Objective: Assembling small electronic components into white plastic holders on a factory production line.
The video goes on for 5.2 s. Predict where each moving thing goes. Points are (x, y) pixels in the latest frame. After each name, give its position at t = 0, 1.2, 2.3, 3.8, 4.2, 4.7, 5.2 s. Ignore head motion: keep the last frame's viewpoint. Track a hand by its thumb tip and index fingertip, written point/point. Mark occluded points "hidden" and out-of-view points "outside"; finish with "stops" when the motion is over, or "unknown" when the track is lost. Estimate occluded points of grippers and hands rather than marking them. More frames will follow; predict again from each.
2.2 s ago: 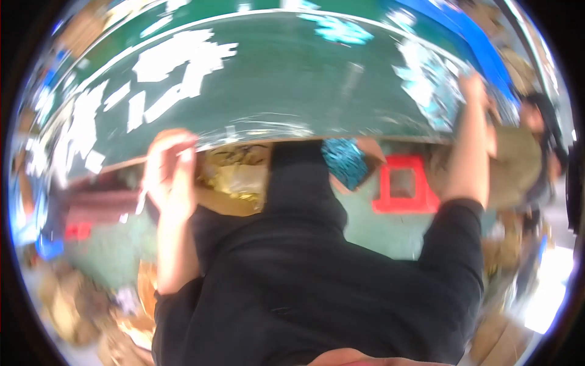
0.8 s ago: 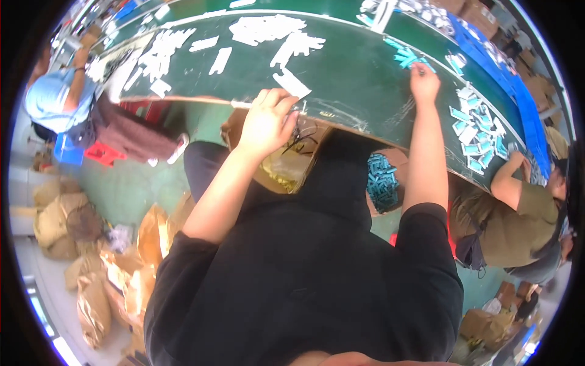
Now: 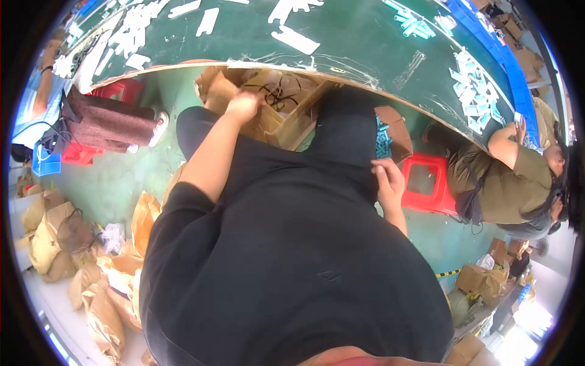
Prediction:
brown cardboard box: (270, 105) (248, 110) (255, 108) (281, 110) (294, 109) stops
white plastic holder: (296, 39) (296, 39) (296, 39) (296, 39) (301, 36) (325, 63) (327, 58)
left hand: (260, 105)/(262, 105) (303, 118)/(294, 125) (311, 116)/(313, 102) (318, 135)/(318, 124) (316, 59)/(316, 56) (319, 72)/(320, 70) (316, 68)/(316, 66)
right hand: (377, 165)/(373, 161) (269, 162)/(269, 153) (315, 127)/(317, 118) (408, 27)/(402, 30) (391, 36)/(394, 32) (389, 43)/(399, 37) (387, 43)/(397, 36)

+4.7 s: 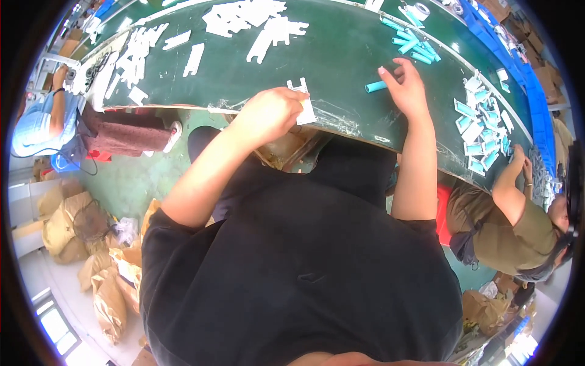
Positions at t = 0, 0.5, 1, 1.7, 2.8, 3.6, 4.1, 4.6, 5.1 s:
white plastic holder: (303, 102) (306, 96) (316, 99) (310, 98) (309, 101) (321, 88) hidden hidden hidden
teal battery with wire: (376, 87) (376, 87) (351, 84) (229, 102) (231, 111) (358, 88) hidden hidden hidden
white plastic holder: (259, 48) (259, 48) (259, 48) (259, 48) (259, 48) (256, 46) (274, 82) (310, 92) (310, 82)
left hand: (296, 113)/(298, 110) (295, 108)/(295, 105) (308, 93)/(306, 85) (251, 140)/(255, 145) (282, 154)/(280, 153) (255, 61)/(238, 41) (273, 69)/(258, 41) (304, 94)/(307, 77) (317, 107)/(322, 97)
right hand: (383, 70)/(396, 60) (381, 70)/(395, 59) (377, 89)/(401, 70) (339, 115)/(341, 91) (320, 122)/(312, 103) (320, 114)/(334, 86) (483, 128)/(492, 129) (408, 57)/(408, 51) (409, 50)/(416, 41)

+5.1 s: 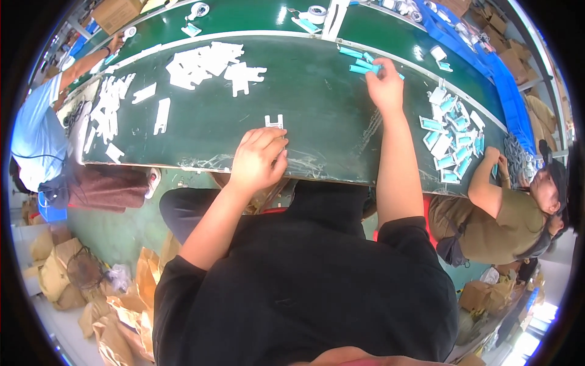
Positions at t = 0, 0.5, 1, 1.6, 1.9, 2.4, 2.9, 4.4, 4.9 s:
small white glue tube: hidden hidden hidden hidden hidden (241, 103) (248, 104) (258, 111) (256, 113)
teal battery with wire: (371, 67) (336, 78) (317, 109) (318, 105) (323, 99) (326, 100) (288, 131) stops
left hand: (283, 152)/(287, 142) (276, 148)/(280, 139) (268, 145)/(268, 143) (270, 129)/(269, 123) (267, 121)/(264, 119) (244, 105)/(245, 104) (248, 105)/(249, 104) (258, 110)/(257, 111) (255, 113)/(256, 114)
right hand: (369, 74)/(375, 64) (337, 85)/(332, 72) (326, 112)/(315, 100) (322, 114)/(316, 97) (319, 109)/(317, 92) (325, 111)/(322, 94) (292, 149)/(285, 133) (292, 152)/(282, 138) (290, 157)/(282, 139)

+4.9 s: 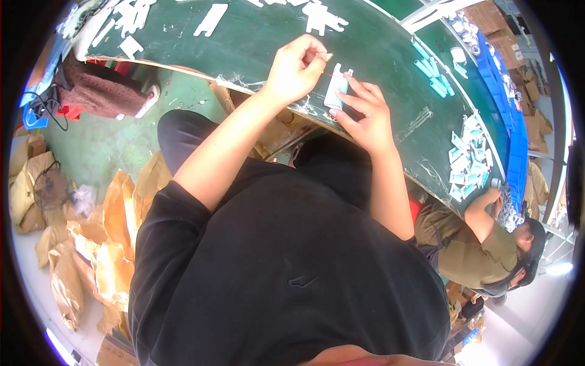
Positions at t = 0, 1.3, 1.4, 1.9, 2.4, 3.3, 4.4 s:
white plastic holder: (336, 87) (336, 87) (341, 84) (415, 107) hidden hidden hidden
teal battery with wire: (343, 91) (342, 90) (348, 89) (417, 116) hidden hidden hidden
white plastic holder: (335, 22) (335, 22) (335, 22) (329, 17) (330, 17) (375, 69) (366, 103)
teal battery with wire: hidden hidden hidden hidden hidden (458, 87) (385, 81)
left hand: (323, 57)/(324, 57) (318, 12)/(337, 3) (317, 14)/(338, 5) (306, 19)/(311, 15) (312, 22)/(316, 19) (351, 72)/(350, 66) (344, 106)/(341, 105)
right hand: (336, 114)/(337, 93) (332, 112)/(338, 92) (338, 112)/(347, 92) (402, 127)/(421, 118) (476, 130)/(488, 129) (465, 90)/(478, 86) (375, 90)/(386, 75)

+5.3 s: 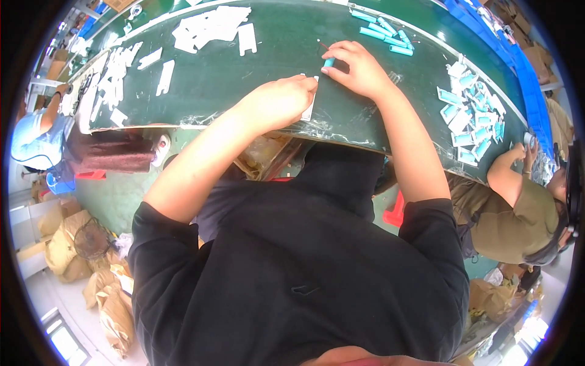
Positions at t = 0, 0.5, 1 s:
left hand: (296, 103)/(303, 97) (298, 101)/(306, 94) (305, 92)/(306, 88)

